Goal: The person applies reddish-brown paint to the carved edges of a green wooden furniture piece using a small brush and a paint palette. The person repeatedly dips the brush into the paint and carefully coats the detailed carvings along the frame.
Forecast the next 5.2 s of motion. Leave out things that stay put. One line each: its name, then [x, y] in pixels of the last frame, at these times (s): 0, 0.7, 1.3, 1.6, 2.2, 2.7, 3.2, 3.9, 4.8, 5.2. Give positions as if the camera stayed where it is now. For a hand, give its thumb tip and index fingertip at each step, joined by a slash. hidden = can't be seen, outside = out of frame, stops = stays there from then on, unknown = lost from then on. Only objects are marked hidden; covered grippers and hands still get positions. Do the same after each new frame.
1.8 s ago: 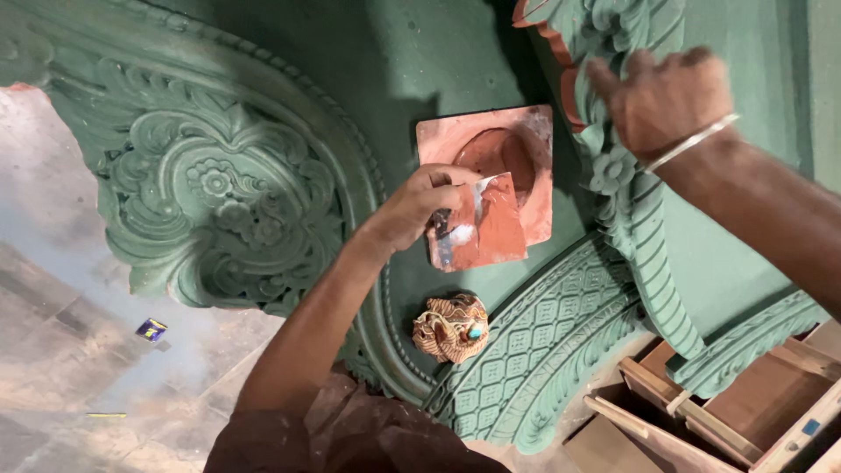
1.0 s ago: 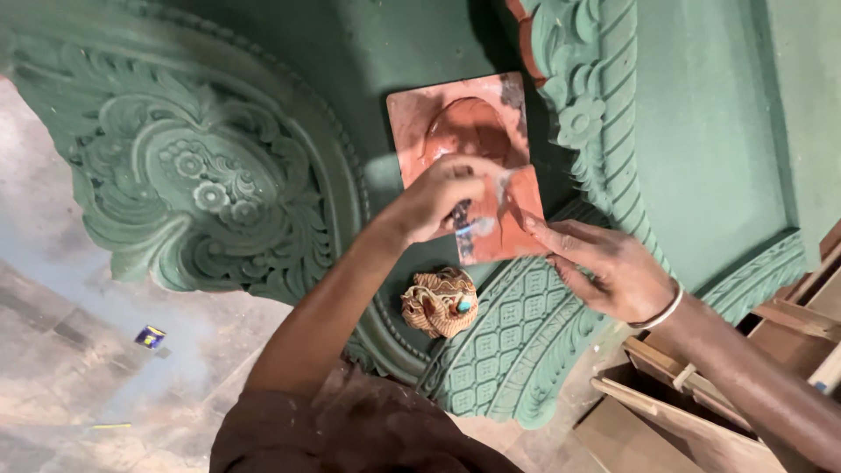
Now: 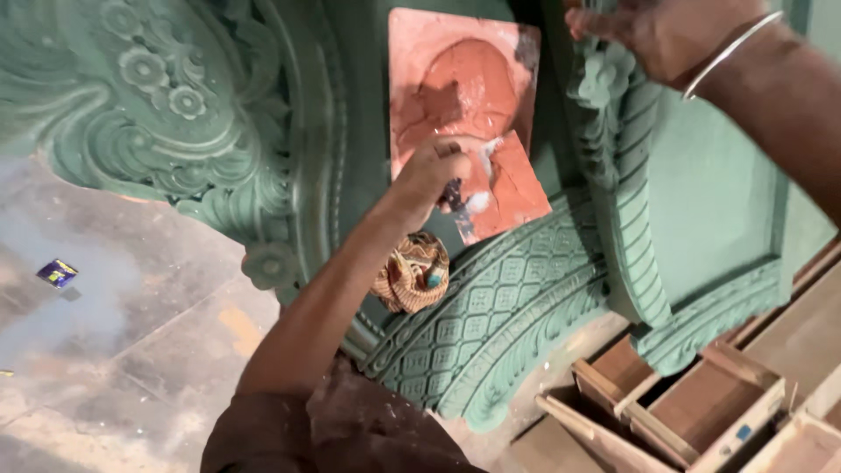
small metal scraper coated in reddish-brown paste: [497, 189] [491, 175] [499, 176] [502, 175] [504, 178] [493, 178] [501, 184] [498, 185] [486, 175] [509, 206]
left hand: [465, 171]/[487, 153] [465, 151]/[484, 137] [473, 152]/[494, 142] [476, 151]/[498, 143] [475, 154]/[497, 139] [467, 153]/[492, 138] [480, 158]/[502, 146] [472, 161]/[498, 146] [463, 152]/[491, 137] [496, 170]/[530, 162]
right hand: [597, 26]/[588, 11] [621, 34]/[571, 26] [635, 51]/[565, 34] [639, 37]/[583, 34] [637, 74]/[588, 71] [650, 110]/[591, 79] [632, 100]/[589, 86] [623, 76]/[578, 63] [607, 90]/[566, 59] [556, 214]/[519, 130]

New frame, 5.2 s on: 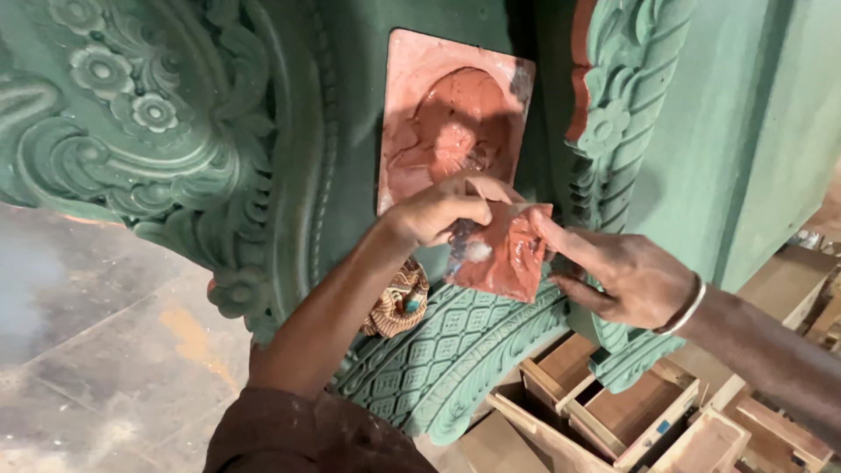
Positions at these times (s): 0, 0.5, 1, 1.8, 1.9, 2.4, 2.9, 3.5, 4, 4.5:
small metal scraper coated in reddish-brown paste: [501, 250] [469, 212] [514, 260] [486, 253] [486, 276] [526, 381] [505, 301] [532, 186] [528, 162] [512, 167]
left hand: [491, 214]/[524, 206] [446, 185]/[472, 171] [503, 227]/[519, 226] [452, 225]/[465, 222] [468, 246]/[468, 256] [536, 347]/[547, 353] [499, 273]/[518, 269] [556, 131]/[561, 149] [561, 105]/[565, 128] [547, 116]/[546, 139]
right hand: [557, 276]/[541, 208] [633, 94]/[570, 66] [584, 285]/[553, 226] [583, 213]/[557, 182] [565, 265]/[544, 238] [596, 424]/[604, 395] [530, 318]/[550, 276] [548, 127]/[548, 137] [564, 120]/[553, 131] [582, 140]/[581, 138]

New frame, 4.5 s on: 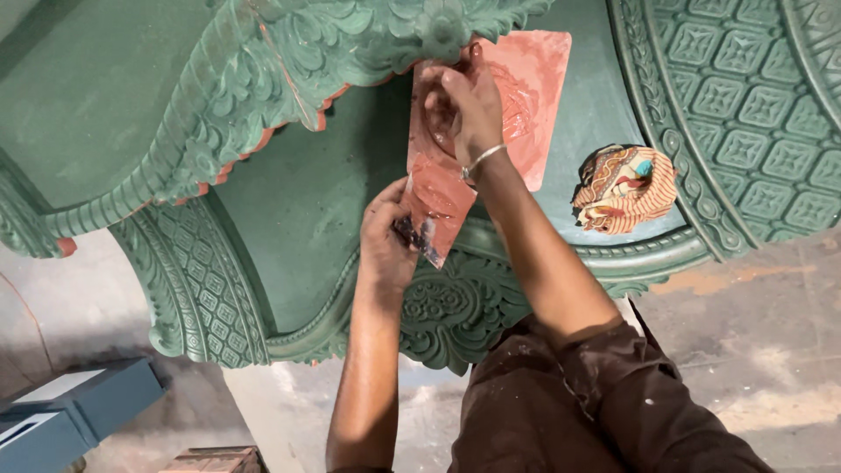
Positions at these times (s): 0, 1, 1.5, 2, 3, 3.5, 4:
small metal scraper coated in reddish-brown paste: [438, 214] [425, 233] [428, 238] [416, 248] [396, 265] [405, 263] [409, 262]
left hand: [404, 208]/[428, 173] [394, 233]/[418, 197] [399, 236]/[418, 202] [388, 249]/[406, 212] [368, 268]/[385, 233] [377, 266]/[394, 230] [382, 262]/[398, 230]
right hand: [448, 77]/[458, 44] [450, 73]/[463, 49] [448, 91]/[483, 56] [439, 85]/[472, 48] [420, 91]/[462, 62] [408, 98]/[460, 63] [393, 123]/[449, 57]

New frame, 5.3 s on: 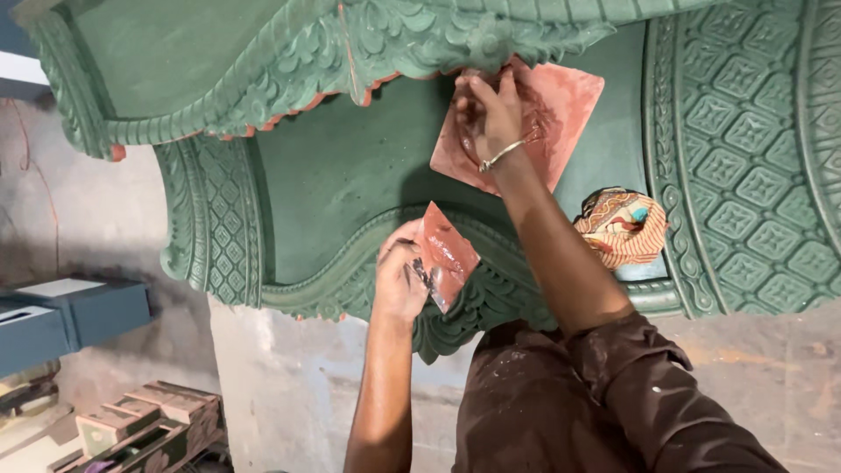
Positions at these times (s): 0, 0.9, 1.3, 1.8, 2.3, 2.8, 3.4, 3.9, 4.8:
small metal scraper coated in reddish-brown paste: [445, 258] [449, 256] [424, 252] [398, 257] [387, 274] [413, 290] [485, 272] [546, 208] [578, 187]
left hand: [413, 250]/[432, 222] [417, 250]/[437, 222] [393, 242]/[412, 222] [369, 240]/[393, 226] [361, 266]/[384, 245] [384, 270]/[411, 251] [456, 248]/[473, 247] [515, 213]/[525, 197] [545, 191]/[554, 175]
right hand: [473, 77]/[489, 53] [479, 87]/[509, 57] [458, 189]/[434, 160] [465, 121]/[511, 82] [461, 100]/[513, 75] [469, 276]/[412, 257] [535, 290]/[476, 267] [571, 75]/[525, 74] [589, 131]/[540, 146]

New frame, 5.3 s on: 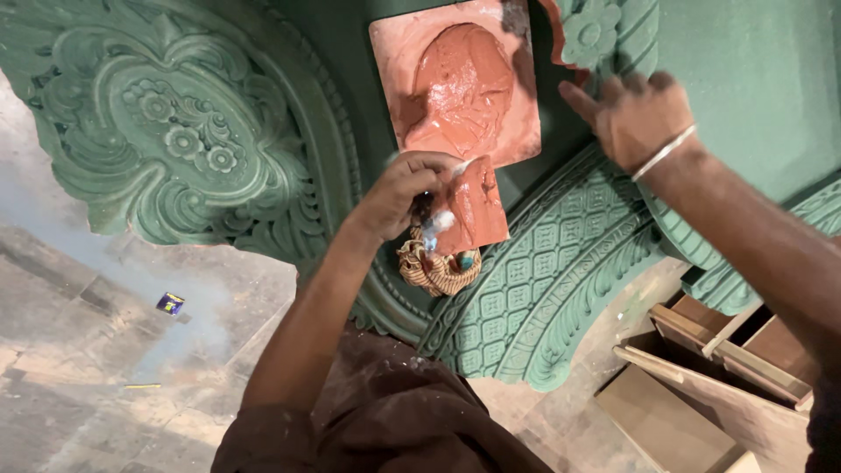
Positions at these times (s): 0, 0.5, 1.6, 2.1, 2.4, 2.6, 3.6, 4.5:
small metal scraper coated in reddish-brown paste: [465, 209] [504, 252] [412, 234] [464, 251] [501, 227] [524, 204] [548, 231] [530, 233]
left hand: [440, 179]/[458, 173] [496, 252]/[490, 231] [394, 200]/[418, 195] [469, 208]/[486, 220] [516, 187]/[522, 192] [523, 165]/[535, 170] [552, 210]/[556, 199] [525, 211]/[539, 203]
right hand: [598, 113]/[558, 79] [561, 275]/[540, 219] [514, 151]/[516, 133] [567, 295]/[594, 247] [559, 310]/[571, 275] [587, 262]/[595, 231] [569, 152]/[569, 123] [627, 168]/[623, 144]

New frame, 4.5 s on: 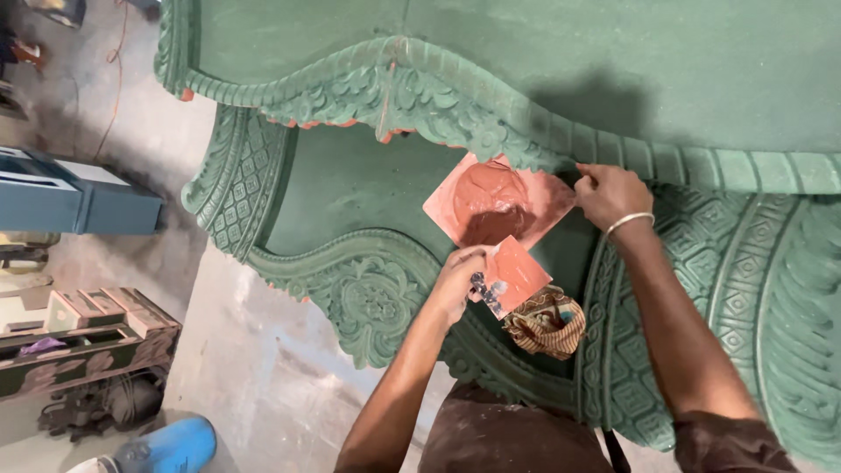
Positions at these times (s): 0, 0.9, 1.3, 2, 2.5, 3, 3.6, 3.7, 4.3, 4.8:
small metal scraper coated in reddish-brown paste: [509, 276] [531, 284] [527, 239] [500, 250] [502, 262] [503, 272] [521, 269] [543, 291] [526, 289] [512, 289]
left hand: [485, 264]/[504, 253] [516, 261]/[538, 251] [502, 226]/[517, 213] [482, 242]/[501, 227] [482, 251]/[501, 238] [481, 258]/[498, 249] [507, 257]/[533, 248] [520, 269]/[538, 257] [505, 263]/[525, 250] [490, 268]/[510, 258]
right hand: [588, 183]/[581, 167] [619, 295]/[598, 260] [607, 270]/[589, 241] [559, 183]/[560, 177] [571, 198]/[574, 170] [584, 188]/[579, 170] [620, 287]/[581, 250] [602, 295]/[583, 250] [599, 301]/[577, 267] [583, 190]/[571, 154]

